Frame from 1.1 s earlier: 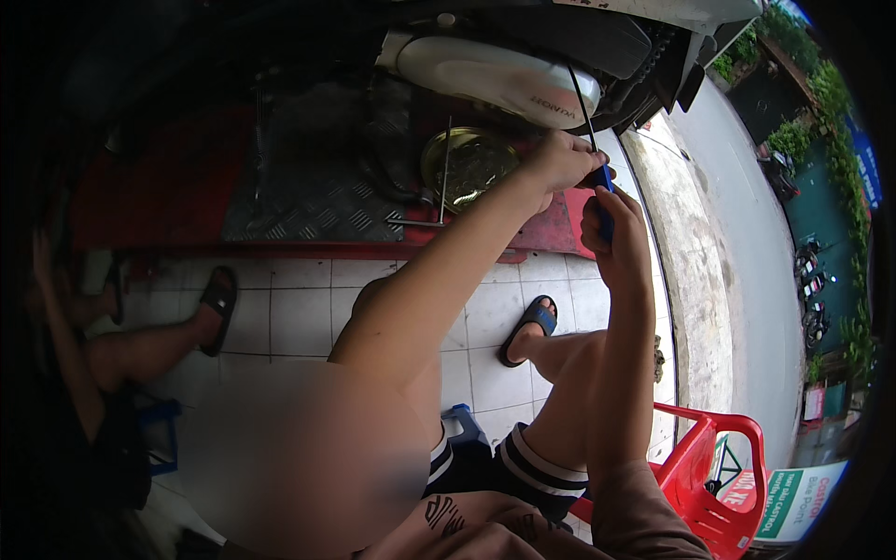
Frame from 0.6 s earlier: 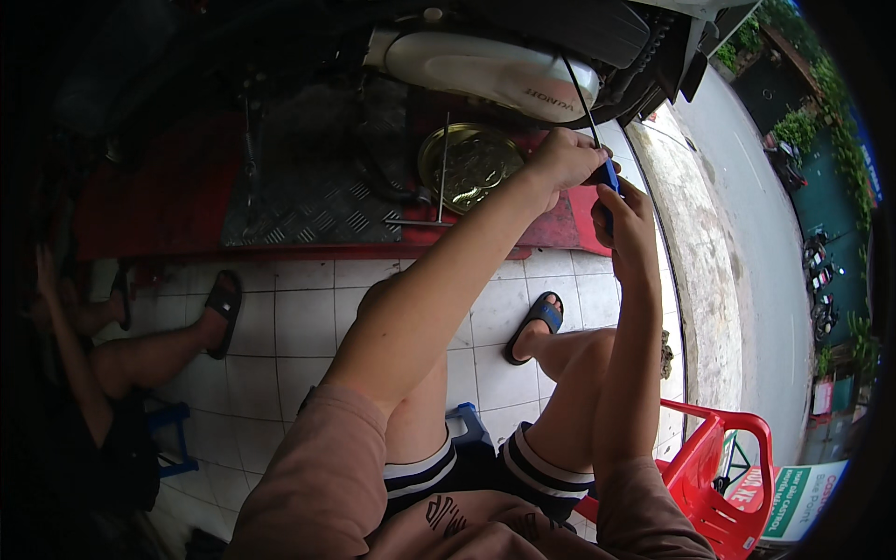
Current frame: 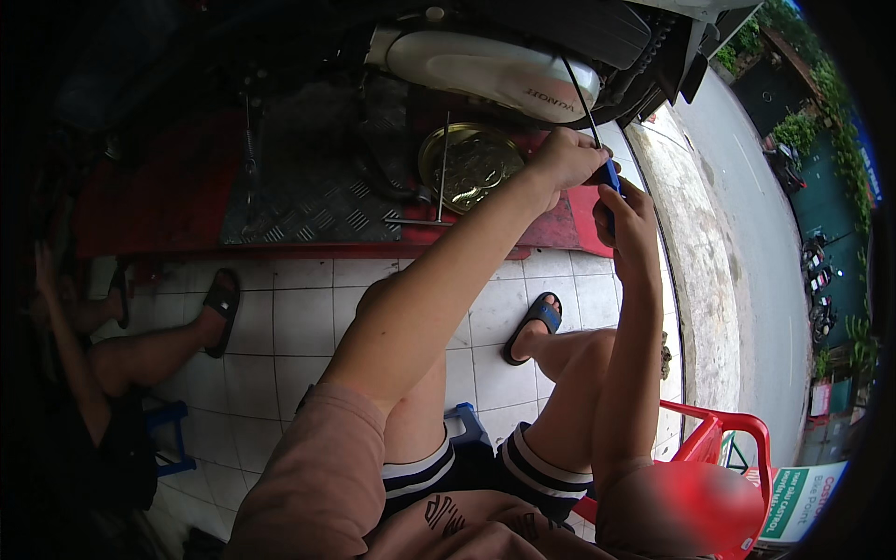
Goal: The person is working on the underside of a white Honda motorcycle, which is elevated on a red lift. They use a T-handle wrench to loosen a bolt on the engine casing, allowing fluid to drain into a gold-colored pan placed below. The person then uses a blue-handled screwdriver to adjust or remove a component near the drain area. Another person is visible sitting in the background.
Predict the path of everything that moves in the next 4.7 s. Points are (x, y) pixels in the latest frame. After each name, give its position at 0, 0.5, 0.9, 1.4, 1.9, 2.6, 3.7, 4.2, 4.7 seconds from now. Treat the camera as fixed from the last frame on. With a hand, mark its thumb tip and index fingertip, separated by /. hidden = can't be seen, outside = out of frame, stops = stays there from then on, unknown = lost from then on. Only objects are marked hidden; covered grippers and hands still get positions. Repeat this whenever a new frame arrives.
blue-handled screwdriver: (601, 151) (612, 133) (609, 142) (604, 136) (612, 139) (576, 196) (512, 202) (494, 179) (503, 200)
metal T-handle wrench: (444, 172) (444, 172) (444, 172) (444, 172) (447, 169) (451, 166) (474, 154) stops
left hand: (603, 152)/(612, 161) (607, 133)/(618, 143) (612, 143)/(622, 152) (602, 131)/(619, 142) (505, 79)/(525, 88) (454, 206)/(455, 201) (476, 180)/(475, 174) (494, 203)/(494, 195) (511, 211)/(507, 201)
right hand: (602, 186)/(595, 187) (624, 176)/(626, 166) (609, 181)/(609, 167) (602, 168)/(608, 159) (603, 164)/(592, 168) (572, 217)/(567, 222) (509, 223)/(516, 214) (499, 199)/(503, 184) (610, 450)/(607, 449)

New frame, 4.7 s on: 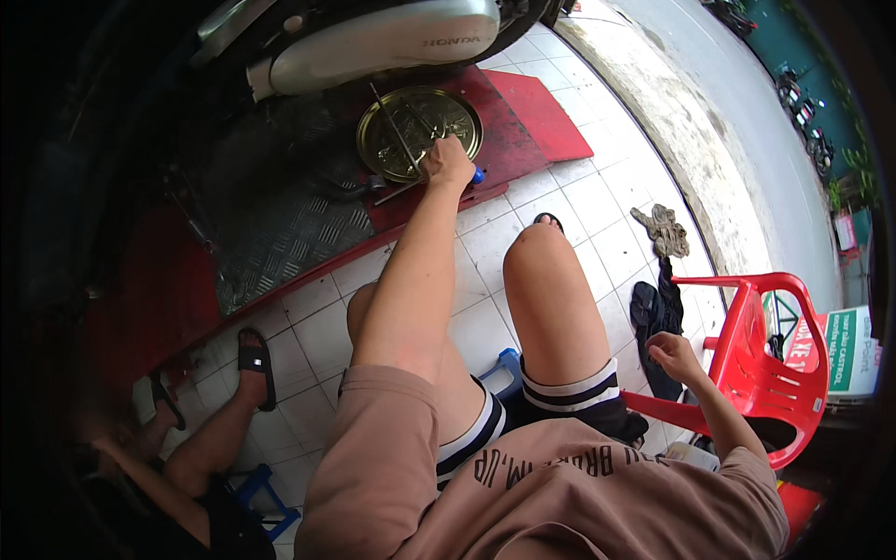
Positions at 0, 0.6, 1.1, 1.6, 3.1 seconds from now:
left hand: (460, 159)/(453, 150) (442, 159)/(433, 153) (448, 154)/(442, 140) (442, 153)/(437, 140) (459, 169)/(456, 157)
right hand: (650, 348)/(647, 347) (620, 471)/(620, 470) (554, 496)/(552, 493) (552, 496)/(549, 497) (566, 496)/(560, 496)

